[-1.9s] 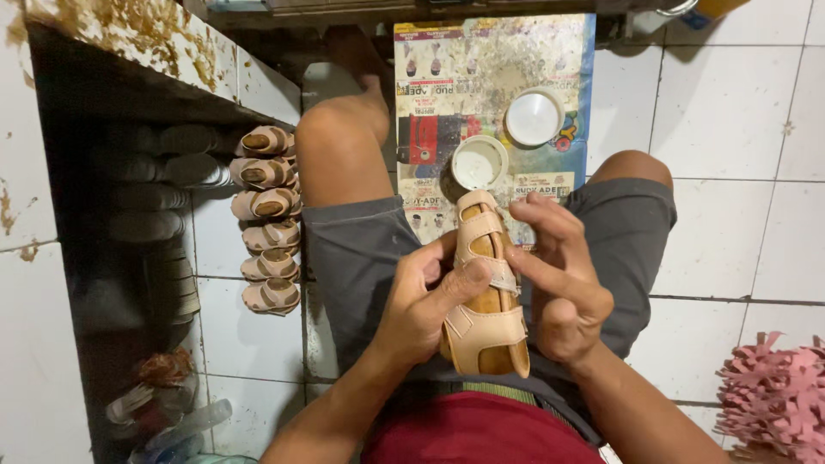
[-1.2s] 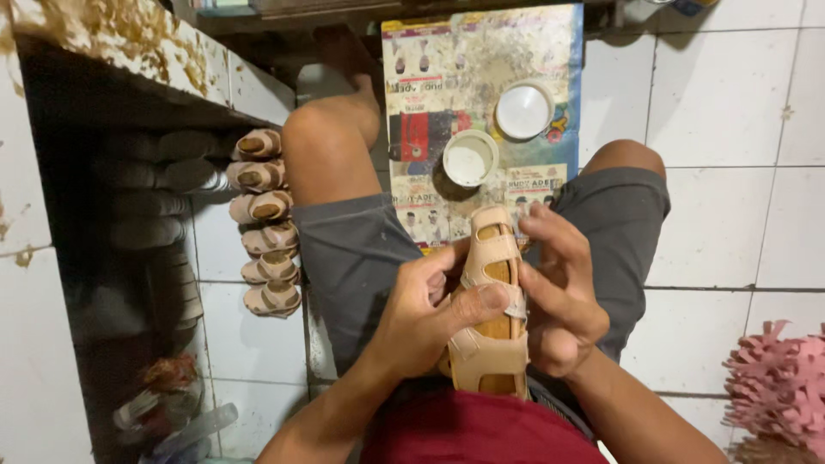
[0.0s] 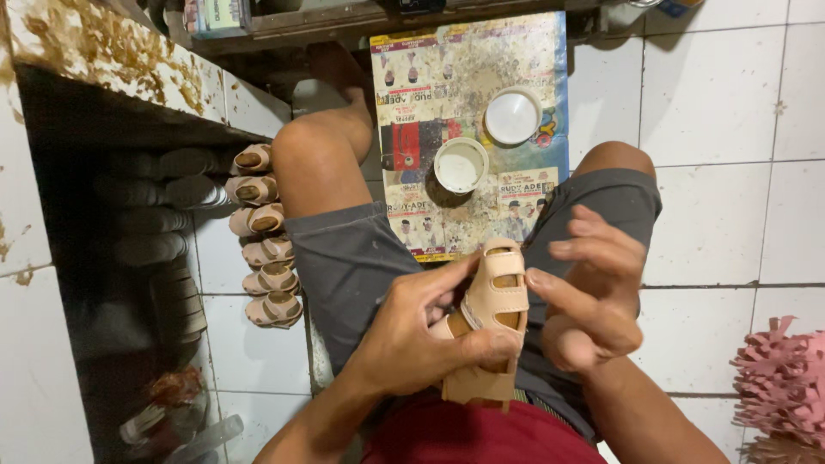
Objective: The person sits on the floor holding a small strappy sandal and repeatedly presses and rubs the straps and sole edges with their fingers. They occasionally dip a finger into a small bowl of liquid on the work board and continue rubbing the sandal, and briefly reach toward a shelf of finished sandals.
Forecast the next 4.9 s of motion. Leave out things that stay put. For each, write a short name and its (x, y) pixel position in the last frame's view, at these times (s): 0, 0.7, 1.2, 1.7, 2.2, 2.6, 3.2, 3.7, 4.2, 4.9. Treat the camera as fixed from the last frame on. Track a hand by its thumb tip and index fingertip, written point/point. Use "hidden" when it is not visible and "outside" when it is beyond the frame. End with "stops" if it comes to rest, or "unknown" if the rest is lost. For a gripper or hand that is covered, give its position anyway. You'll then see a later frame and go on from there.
beige strappy sandal: (490, 322) (499, 316) (503, 315) (510, 316) (525, 317) (516, 318) (512, 317) (515, 316) (360, 251) (432, 250)
left hand: (509, 347)/(494, 251) (522, 374)/(503, 248) (524, 377)/(510, 250) (526, 376)/(514, 251) (513, 356)/(529, 261) (491, 344)/(514, 272) (480, 333)/(513, 276) (497, 319)/(511, 277) (305, 242)/(368, 208) (374, 206)/(439, 210)
right hand: (573, 362)/(526, 281) (591, 381)/(539, 305) (627, 384)/(556, 307) (634, 400)/(560, 319) (619, 384)/(551, 305) (636, 400)/(551, 316) (619, 379)/(537, 315) (589, 369)/(535, 298) (455, 211)/(461, 169) (450, 272)/(418, 235)

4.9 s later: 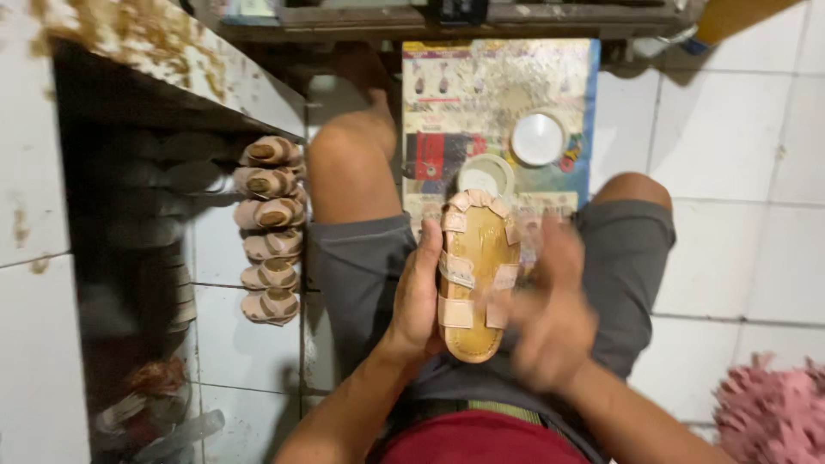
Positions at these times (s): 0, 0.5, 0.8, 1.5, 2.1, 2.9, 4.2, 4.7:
beige strappy sandal: (477, 275) (482, 303) (417, 272) outside outside outside hidden hidden
beige strappy sandal: (268, 214) (268, 214) (268, 214) (268, 214) (268, 214) hidden (260, 219) (249, 215)
left hand: (423, 225)/(485, 233) (443, 244)/(491, 260) (352, 239)/(421, 219) outside outside (129, 332)/(121, 353) (198, 181)/(189, 191) (163, 211)/(204, 170)
right hand: (518, 309)/(475, 263) (506, 369)/(477, 253) (509, 420)/(472, 311) outside outside outside (522, 215)/(531, 186) (441, 206)/(442, 161)

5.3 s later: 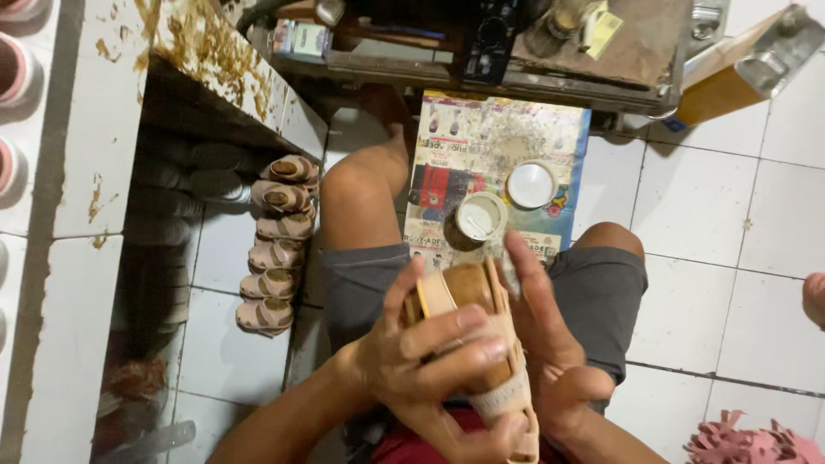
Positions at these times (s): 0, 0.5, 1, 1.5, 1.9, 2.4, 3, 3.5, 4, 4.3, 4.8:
beige strappy sandal: (477, 354) (499, 385) (498, 384) (498, 395) (495, 380) (495, 381) (486, 366) (486, 363) (483, 355) (485, 353) (484, 332)
left hand: (509, 410)/(520, 421) outside (550, 460)/outside outside (537, 450)/outside (541, 443)/outside (527, 423)/(535, 445) (520, 408)/(527, 429) (517, 397)/(523, 409) (519, 392)/(526, 397) (509, 361)/(522, 368)
right hand: (607, 384)/(532, 289) (616, 430)/(566, 357) outside/(580, 407) (625, 422)/(547, 344) (611, 462)/(558, 397) (608, 461)/(544, 382) outside/(544, 394) outside/(534, 388) (590, 463)/(533, 386) outside/(535, 389) (594, 438)/(533, 364)

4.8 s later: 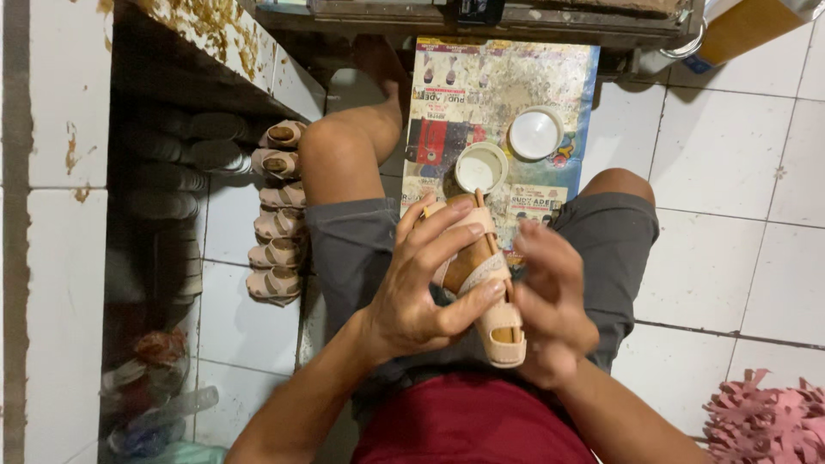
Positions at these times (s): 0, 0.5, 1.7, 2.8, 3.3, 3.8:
beige strappy sandal: (478, 277) (466, 266) (451, 239) (487, 268) (491, 281) (501, 295)
left hand: (493, 293)/(500, 292) (479, 284)/(484, 275) (466, 257)/(451, 225) (502, 320)/(491, 217) (505, 322)/(509, 239) (513, 286)/(523, 257)
right hand: (578, 362)/(514, 290) (561, 364)/(498, 296) (560, 313)/(485, 241) (561, 317)/(518, 254) (558, 312)/(523, 248) (597, 323)/(536, 251)

